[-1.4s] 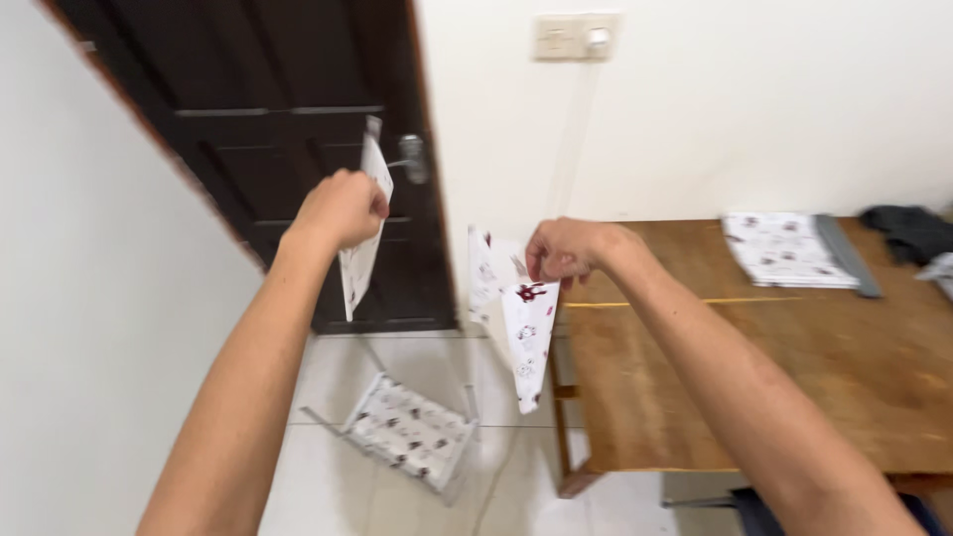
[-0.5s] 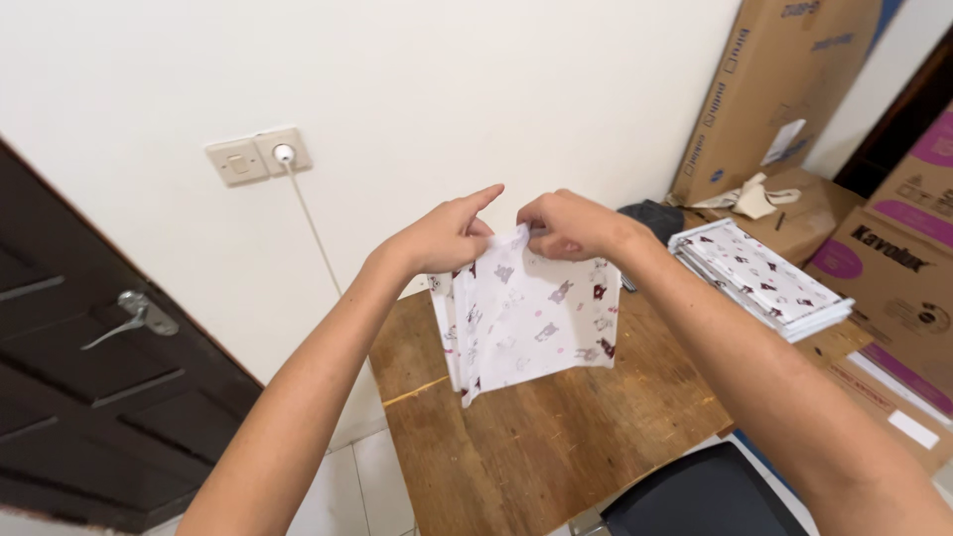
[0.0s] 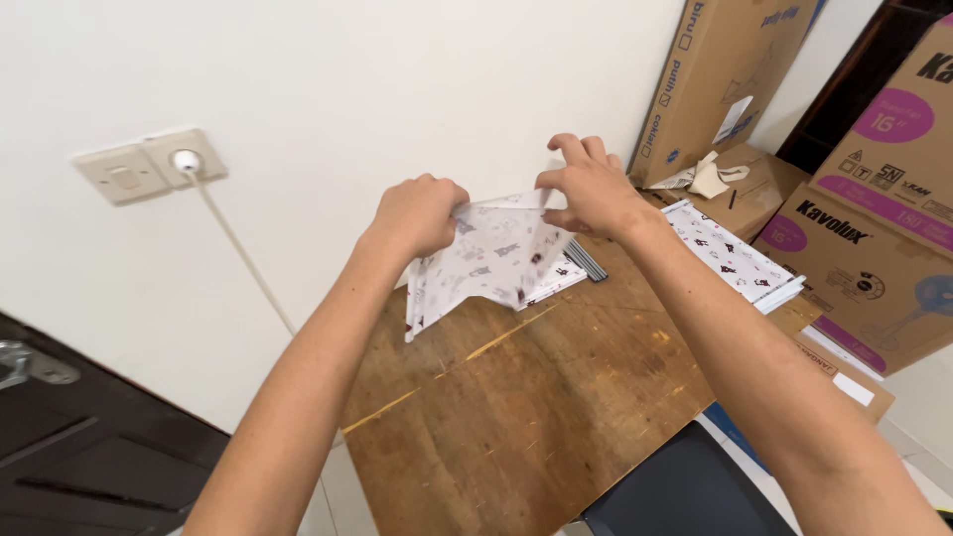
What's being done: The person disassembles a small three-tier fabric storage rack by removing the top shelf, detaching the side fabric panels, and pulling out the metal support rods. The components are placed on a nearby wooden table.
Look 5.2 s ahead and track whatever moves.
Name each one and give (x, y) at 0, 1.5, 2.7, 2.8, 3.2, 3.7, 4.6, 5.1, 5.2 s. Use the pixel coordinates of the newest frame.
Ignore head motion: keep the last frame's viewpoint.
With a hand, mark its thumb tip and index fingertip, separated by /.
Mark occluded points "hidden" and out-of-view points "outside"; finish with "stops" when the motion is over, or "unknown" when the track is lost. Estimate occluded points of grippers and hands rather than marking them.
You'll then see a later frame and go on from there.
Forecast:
white bear-print fabric panel: (469, 265) (531, 260) (534, 248) (534, 248) (534, 248) hidden hidden hidden hidden
white bear-print fabric panel: (491, 256) (533, 258) (536, 245) (536, 245) (536, 245) hidden hidden hidden hidden
left hand: (437, 222)/(460, 214) (501, 299)/(487, 290) (418, 296)/(411, 297) (378, 304)/(366, 302) (137, 506)/(120, 509) outside outside outside outside
right hand: (552, 222)/(544, 192) (563, 287)/(546, 279) (507, 244)/(508, 223) (480, 246)/(480, 224) (337, 365)/(327, 329) outside outside outside outside

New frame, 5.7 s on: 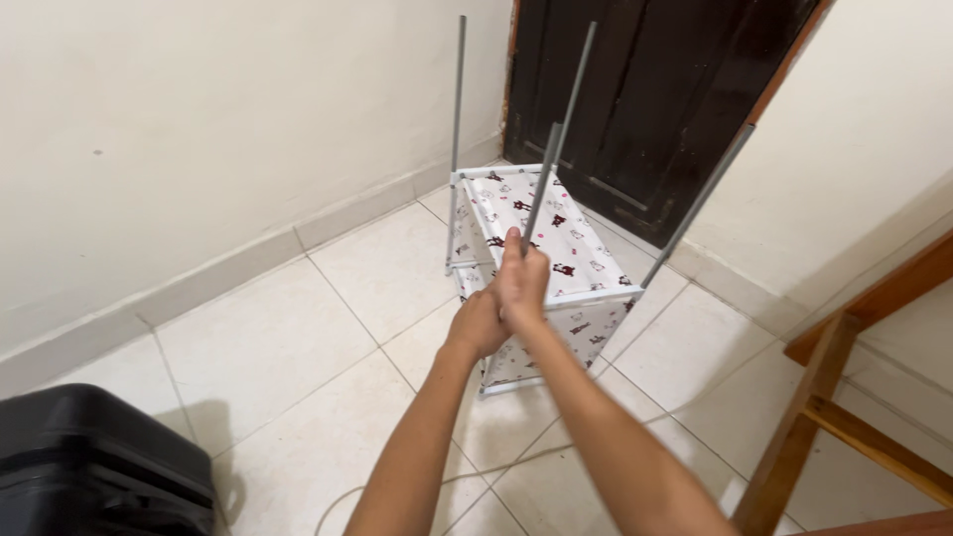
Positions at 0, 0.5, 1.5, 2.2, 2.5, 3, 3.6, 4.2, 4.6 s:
bear-print fabric storage rack: (542, 268) (542, 267) (491, 260) (470, 268) (467, 269) (470, 275) (470, 275) (472, 272) (445, 280)
gray metal rod: (539, 197) (568, 161) (506, 197) (498, 208) (511, 218) (478, 249) (442, 226) (463, 249) (384, 244)
gray metal rod: (697, 207) (697, 207) (591, 205) (533, 214) (549, 220) (559, 159) (462, 211) (466, 226) (387, 222)
left hand: (516, 320)/(507, 280) (530, 307)/(524, 275) (500, 267)/(495, 291) (499, 276)/(504, 288) (504, 279)/(499, 295) (493, 256)/(505, 271) (491, 240)/(508, 254) (475, 258)/(480, 273) (402, 258)/(407, 273)
right hand: (511, 231)/(508, 265) (525, 197)/(531, 239) (567, 233)/(558, 252) (516, 231)/(517, 275) (523, 240)/(520, 269) (544, 198)/(539, 208) (498, 247)/(489, 240) (525, 293)/(536, 286) (482, 314)/(472, 314)

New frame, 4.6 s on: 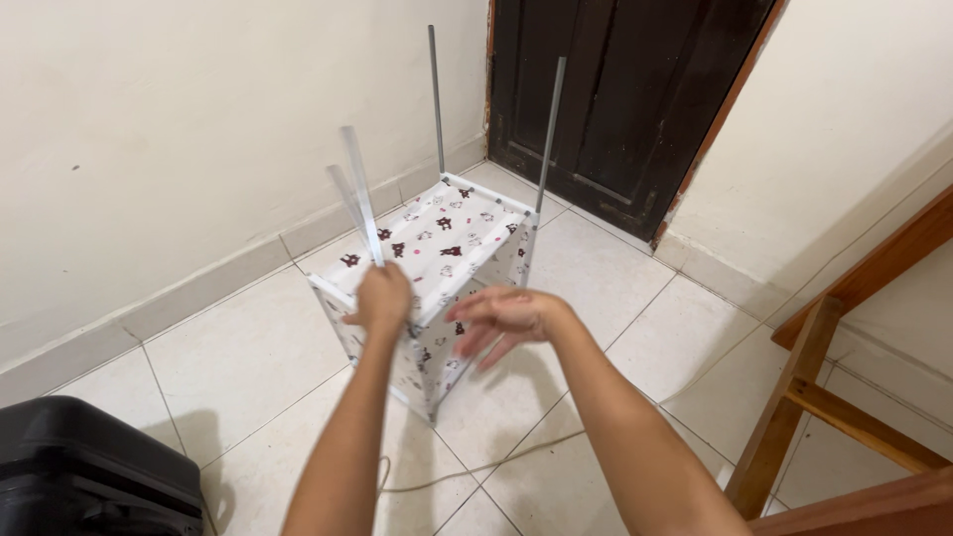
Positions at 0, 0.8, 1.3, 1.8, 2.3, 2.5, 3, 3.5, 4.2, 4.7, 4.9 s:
bear-print fabric storage rack: (432, 280) (412, 285) (426, 290) (427, 281) (425, 285) stops
gray metal rod: (366, 246) (462, 286) (438, 288) (447, 273) (485, 275) (497, 286) (498, 294) (442, 258) (432, 231) (401, 199) (407, 193)
gray metal rod: (369, 223) (469, 283) (447, 281) (452, 266) (492, 271) (501, 284) (502, 290) (445, 251) (442, 234) (407, 193) (412, 190)
gray metal rod: (549, 136) (549, 136) (549, 136) (559, 175) (561, 187) (568, 203) (579, 191) (542, 179) (441, 230) (389, 206) (395, 193)
left hand: (387, 259)/(393, 275) (418, 305)/(422, 299) (428, 313)/(400, 307) (431, 292)/(411, 279) (475, 300)/(455, 280) (474, 310)/(456, 284) (485, 309)/(461, 277) (456, 270)/(463, 282) (444, 219)/(485, 230) (446, 203)/(478, 217) (461, 210)/(487, 232)
right hand: (469, 312)/(460, 313) (554, 262)/(543, 266) (528, 248)/(551, 213) (528, 226)/(514, 256) (531, 233)/(524, 265) (528, 234)/(522, 269) (542, 223)/(532, 251) (524, 194)/(516, 205) (458, 246)/(453, 235) (530, 192)/(496, 209) (525, 197)/(490, 216)

